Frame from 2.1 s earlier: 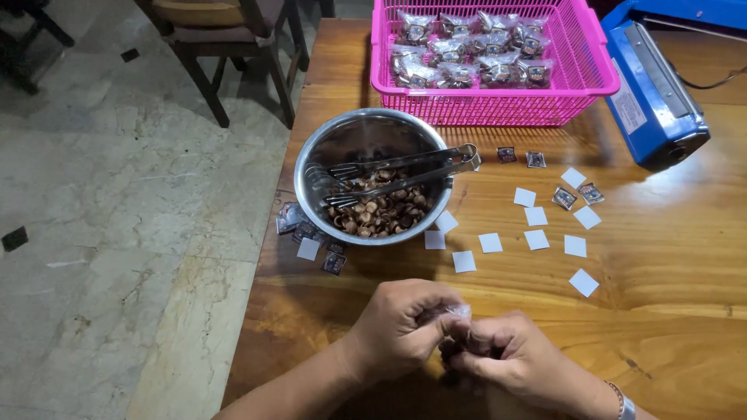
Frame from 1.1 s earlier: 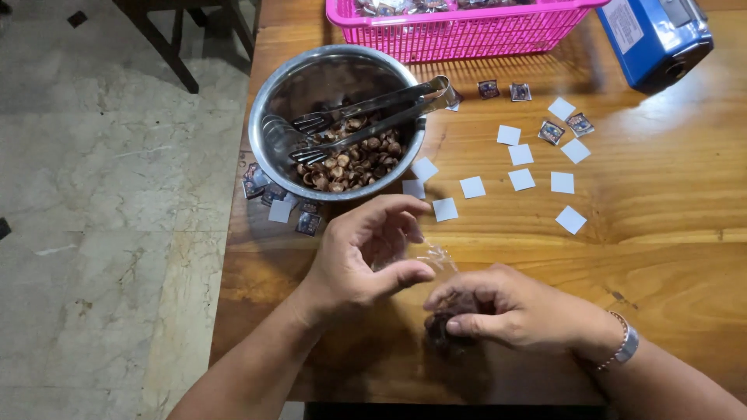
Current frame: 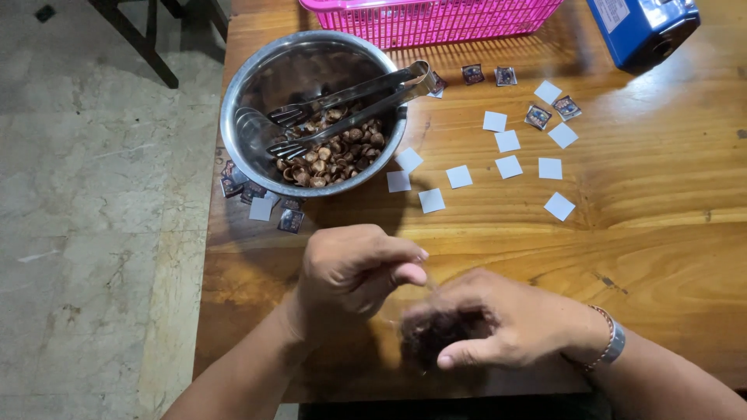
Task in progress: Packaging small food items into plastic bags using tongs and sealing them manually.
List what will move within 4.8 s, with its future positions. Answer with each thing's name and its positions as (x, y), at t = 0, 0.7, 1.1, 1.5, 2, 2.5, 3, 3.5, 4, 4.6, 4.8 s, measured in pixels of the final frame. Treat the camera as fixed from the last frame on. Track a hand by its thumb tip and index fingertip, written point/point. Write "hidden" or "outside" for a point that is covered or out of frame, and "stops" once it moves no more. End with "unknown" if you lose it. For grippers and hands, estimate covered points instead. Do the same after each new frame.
clear plastic bag of chocolate cereal: (434, 330) (433, 340) (429, 338) (440, 288) (440, 283) (434, 307) (433, 315) (431, 319) stops
left hand: (425, 277)/(421, 261) (424, 252)/(413, 256) (423, 263)/(413, 251) (437, 287)/(423, 233) (433, 271)/(424, 263) (427, 292)/(431, 247) (428, 290)/(436, 240) (424, 272)/(427, 242) (415, 243)/(419, 248) (411, 248)/(415, 239) (411, 255)/(425, 244)
right hand: (439, 364)/(401, 323) (415, 319)/(407, 313) (418, 316)/(402, 304) (438, 268)/(430, 257) (445, 264)/(441, 258) (441, 282)/(442, 268) (444, 292)/(438, 265) (441, 299)/(432, 251) (437, 290)/(432, 233) (433, 285)/(427, 247) (436, 284)/(430, 245)

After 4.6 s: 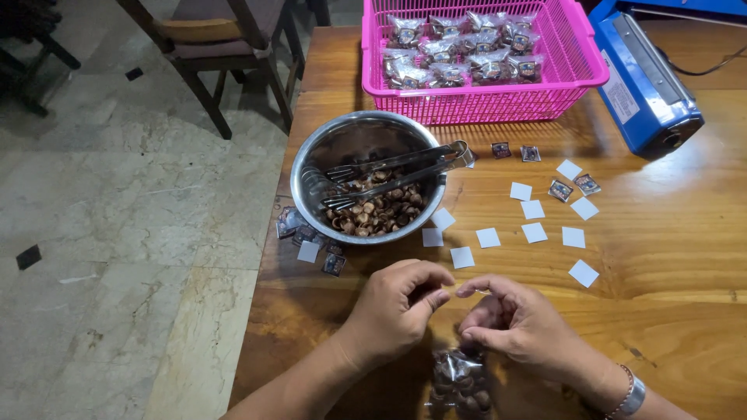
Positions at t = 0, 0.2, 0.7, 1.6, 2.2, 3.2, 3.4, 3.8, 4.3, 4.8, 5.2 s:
clear plastic bag of chocolate cereal: (459, 367) (463, 369) (462, 370) (463, 371) (463, 376) (460, 367) (461, 365) (466, 356) (458, 352) (449, 355) (452, 364)
left hand: (448, 294)/(452, 286) (448, 301)/(463, 291) (456, 313)/(459, 312) (449, 320)/(438, 311) (446, 318)/(434, 311) (446, 277)/(446, 266) (450, 276)/(448, 267) (447, 276)/(445, 263) (427, 273)/(434, 267) (414, 272)/(427, 275) (411, 274)/(420, 288)
right hand: (463, 335)/(459, 298) (465, 335)/(461, 296) (464, 335)/(457, 296) (466, 338)/(457, 297) (466, 342)/(452, 302) (481, 292)/(474, 284) (483, 288)/(478, 285) (481, 290)/(480, 272) (462, 313)/(461, 283) (460, 320)/(454, 321) (461, 328)/(455, 329)

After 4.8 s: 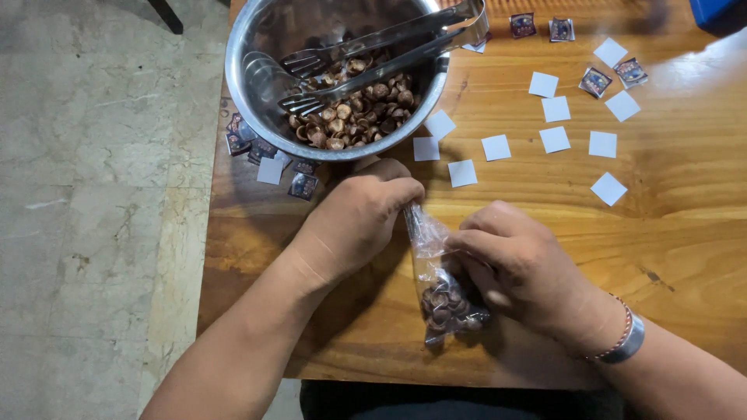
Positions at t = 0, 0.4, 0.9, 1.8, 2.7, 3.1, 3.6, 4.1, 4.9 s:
clear plastic bag of chocolate cereal: (444, 289) (446, 298) (450, 300) (450, 300) (453, 298) (452, 296) (451, 300) stops
left hand: (404, 193)/(419, 197) (400, 196)/(411, 213) (402, 220)/(403, 229) (430, 266)/(418, 199) (431, 271)/(418, 201) (427, 274)/(416, 180) (426, 271)/(413, 160) (428, 275)/(409, 162) (421, 268)/(413, 270)
right hand: (458, 250)/(451, 252) (459, 259)/(452, 260) (461, 267)/(447, 264) (470, 277)/(432, 234) (518, 297)/(479, 256) (505, 281)/(497, 275) (434, 227)/(428, 206) (433, 255)/(433, 233) (461, 260)/(451, 257)

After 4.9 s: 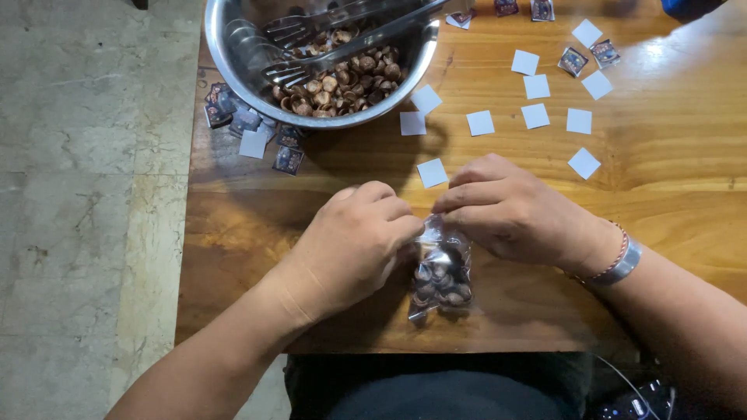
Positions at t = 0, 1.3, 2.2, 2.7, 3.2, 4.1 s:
clear plastic bag of chocolate cereal: (441, 272) (441, 269) (444, 267) (447, 271) (453, 266) (468, 272)
left hand: (409, 238)/(401, 240) (406, 249)/(437, 211) (419, 239)/(417, 218) (430, 228)/(437, 219) (435, 228)/(458, 228) (451, 261)/(469, 261)
right hand: (449, 226)/(439, 226) (488, 263)/(487, 254) (485, 253)/(474, 247) (484, 254)/(468, 243) (473, 235)/(471, 238) (494, 272)/(483, 261)

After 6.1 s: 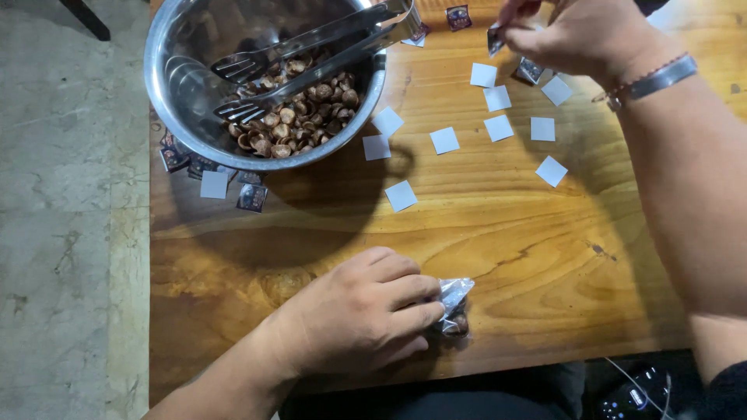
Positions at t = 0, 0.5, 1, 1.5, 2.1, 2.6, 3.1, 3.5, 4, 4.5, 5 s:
clear plastic bag of chocolate cereal: (452, 306) (454, 303) (455, 305) (453, 301) (449, 294) (448, 285) (451, 304) (450, 313) (462, 313) (458, 313) (456, 317)
dark printed square sticker: (496, 39) (436, 109) (435, 110) (440, 118) (446, 116) (492, 252) (487, 305) (480, 299) (488, 293) (478, 324) (474, 324)
white square backing paper: hidden hidden (430, 102) (437, 106) (432, 100) (406, 80) stops
left hand: (436, 336)/(437, 310) (434, 337)/(433, 311) (432, 337)/(431, 313) (429, 335)/(433, 310) (428, 332)/(429, 303) (447, 331)/(422, 307) (454, 345)/(440, 315) (438, 342)/(451, 329) (444, 348)/(465, 325) (440, 355)/(472, 334) (437, 362)/(473, 341)
right hand: (502, 45)/(499, 42) (450, 94)/(453, 103) (447, 95)/(461, 105) (459, 105)/(456, 121) (467, 108)/(462, 108) (494, 255)/(507, 248) (484, 316)/(500, 305) (487, 300)/(496, 294) (493, 297)/(495, 288) (484, 330)/(485, 326) (469, 330)/(476, 327)

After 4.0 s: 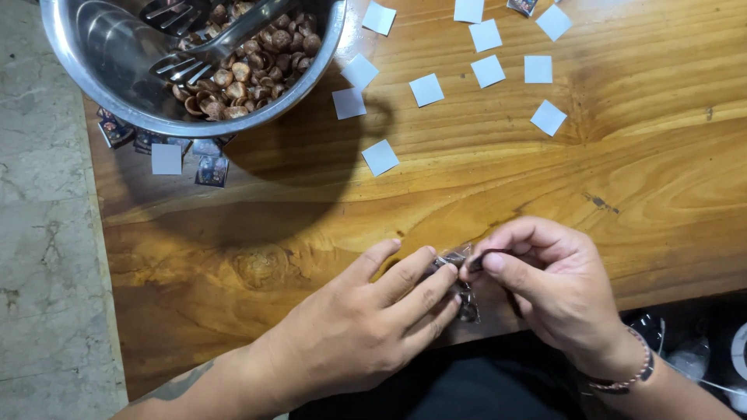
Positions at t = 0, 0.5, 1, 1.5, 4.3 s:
clear plastic bag of chocolate cereal: (455, 280) (452, 280) (450, 285) (450, 283) outside
dark printed square sticker: (481, 259) (472, 292) (467, 292) (470, 287) hidden
left hand: (433, 323)/(457, 296) (431, 329)/(465, 304) (428, 336)/(466, 311) (429, 337)/(468, 307) (387, 250)/(394, 249)
right hand: (487, 263)/(488, 253) (478, 297)/(480, 293) (463, 299)/(470, 295) (460, 296)/(477, 287) outside

